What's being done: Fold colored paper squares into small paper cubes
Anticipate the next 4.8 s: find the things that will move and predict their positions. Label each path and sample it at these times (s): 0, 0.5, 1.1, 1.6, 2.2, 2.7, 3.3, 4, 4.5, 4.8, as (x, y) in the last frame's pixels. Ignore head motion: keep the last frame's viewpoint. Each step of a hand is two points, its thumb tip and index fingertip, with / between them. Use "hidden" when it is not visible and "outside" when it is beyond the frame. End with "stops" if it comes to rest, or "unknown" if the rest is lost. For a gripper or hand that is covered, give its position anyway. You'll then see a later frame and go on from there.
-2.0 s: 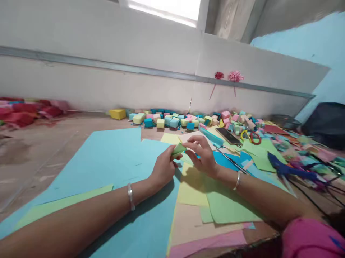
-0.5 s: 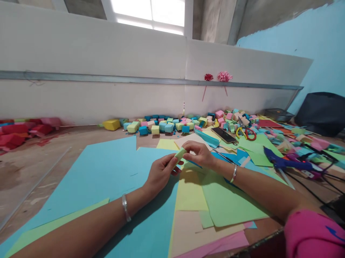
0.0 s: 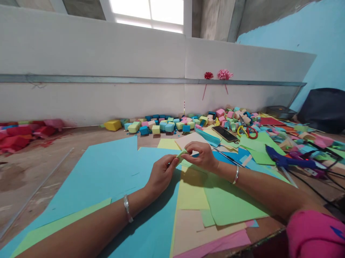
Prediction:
small folded light green paper: (182, 155) (181, 154) (182, 155) (180, 160) (180, 159) (179, 158) (180, 167) (180, 157) (182, 153) (181, 157)
left hand: (179, 158)/(181, 162) (177, 158)/(182, 161) (178, 158)/(179, 160) (178, 161)/(179, 163) (177, 158)/(177, 158) (177, 159)/(175, 160) (180, 160)/(179, 161) (173, 151)/(167, 155) (179, 159)/(175, 160) (178, 161)/(182, 161)
right hand: (182, 156)/(188, 157) (182, 153)/(183, 148) (185, 148)/(186, 150) (181, 158)/(184, 160) (180, 156)/(182, 158) (179, 159)/(187, 164) (178, 164)/(186, 170) (186, 142)/(182, 152) (180, 157)/(182, 148) (181, 160)/(180, 150)

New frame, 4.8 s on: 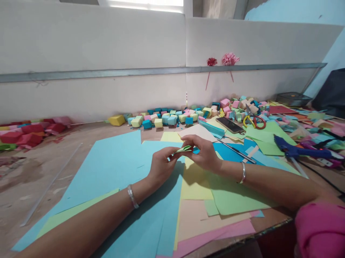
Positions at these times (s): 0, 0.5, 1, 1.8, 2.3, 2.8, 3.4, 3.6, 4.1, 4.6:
small folded light green paper: (184, 149) (181, 151) (180, 149) (181, 149) (182, 161) (184, 151) (184, 165) (185, 167) (187, 165) (185, 169)
left hand: (181, 154)/(184, 153) (180, 155)/(183, 156) (181, 154)/(184, 154) (178, 150)/(178, 148) (180, 149)/(178, 152) (190, 157)/(188, 156) (180, 166)/(184, 166) (183, 166)/(184, 171) (188, 172)/(187, 175) (184, 192)/(180, 192)
right hand: (183, 152)/(182, 142) (184, 150)/(182, 152) (184, 148)/(181, 148) (185, 148)/(182, 149) (186, 151)/(184, 154) (187, 142)/(189, 144) (191, 154)/(186, 155) (190, 157)/(185, 158) stops

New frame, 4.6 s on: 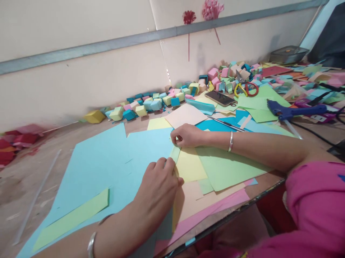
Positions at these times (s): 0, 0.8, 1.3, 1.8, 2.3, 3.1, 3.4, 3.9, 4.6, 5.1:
small folded light green paper: (175, 155) (174, 156) (175, 156) (178, 162) (177, 153) (174, 143) (172, 140) (164, 136) stops
left hand: (177, 177)/(173, 178) (183, 183)/(173, 174) (187, 183)/(174, 179) (186, 182)/(174, 179) (188, 185)/(172, 181) (174, 158)/(173, 159) (165, 151)/(167, 146) (153, 142)/(160, 141) (153, 139)/(161, 140) (156, 140)/(157, 135)
right hand: (180, 141)/(175, 144) (180, 157)/(177, 157) (181, 158)/(180, 154) (183, 159)/(182, 159) unknown

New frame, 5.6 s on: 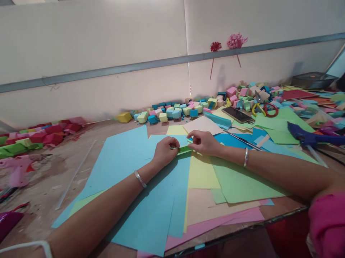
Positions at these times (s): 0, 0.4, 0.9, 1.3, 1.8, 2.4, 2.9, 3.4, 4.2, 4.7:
small folded light green paper: (184, 150) (184, 152) (184, 152) (187, 154) (187, 149) (183, 140) (185, 139) (185, 140) (184, 136) (185, 136)
large light green paper sheet: (241, 182) (241, 182) (241, 182) (241, 182) (241, 182) (241, 182) (241, 182) (241, 182) (245, 178) (309, 173)
left hand: (175, 150)/(178, 149) (170, 151)/(179, 151) (179, 152)/(179, 150) (186, 152)/(185, 152) (182, 145)/(182, 145) (178, 139)/(176, 140) (185, 142)/(181, 140) (185, 146)/(184, 145) (180, 139)/(180, 142) (179, 139)/(179, 141)
right hand: (191, 146)/(188, 143) (193, 148)/(188, 150) (192, 147)/(188, 151) (186, 149)/(189, 151) (194, 143)/(188, 146) (192, 144)/(185, 131) (192, 140)/(190, 136) (191, 142)/(190, 141) (211, 156)/(203, 148) (252, 184)/(245, 186)

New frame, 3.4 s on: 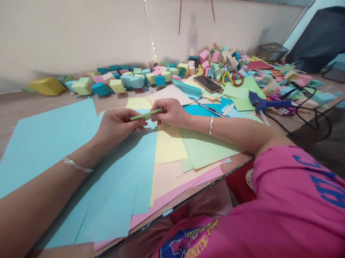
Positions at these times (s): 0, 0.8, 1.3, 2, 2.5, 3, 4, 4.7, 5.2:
large light green paper sheet: (205, 148) (208, 147) (258, 134) (258, 134) (256, 124) (207, 153) stops
stack of pink, peach, yellow and blue sheets: (168, 169) (168, 169) (169, 167) (162, 157) (157, 150) (167, 172) stops
left hand: (147, 123)/(145, 122) (139, 114)/(141, 118) (139, 114)/(140, 117) (139, 116)/(140, 119) (139, 114)/(138, 119) (139, 117)/(140, 120) (137, 116)/(139, 121) (140, 119)/(140, 115) (140, 117)/(141, 114)
right hand: (154, 118)/(153, 116) (176, 130)/(168, 122) (215, 152)/(209, 154) unknown

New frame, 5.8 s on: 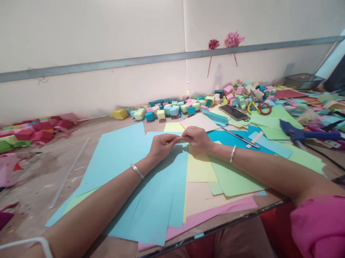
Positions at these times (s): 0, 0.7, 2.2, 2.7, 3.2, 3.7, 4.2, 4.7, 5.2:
small folded light green paper: (181, 140) (181, 142) (184, 132) (184, 133) (183, 138) (180, 139) (180, 134) (182, 136) (180, 139)
left hand: (181, 139)/(181, 140) (181, 140)/(180, 142) (183, 136)/(180, 142) (183, 138)/(181, 142) (182, 141)/(182, 140) (183, 137)/(184, 133) (176, 135)/(177, 130) (184, 139)/(186, 138) (174, 142)/(178, 133)
right hand: (182, 137)/(183, 141) (183, 137)/(183, 138) (178, 142)/(183, 146) (183, 134)/(189, 140) (185, 131)/(186, 135) (184, 130)/(183, 123) (186, 136)/(182, 123) (184, 139)/(179, 127) (190, 137)/(182, 127)

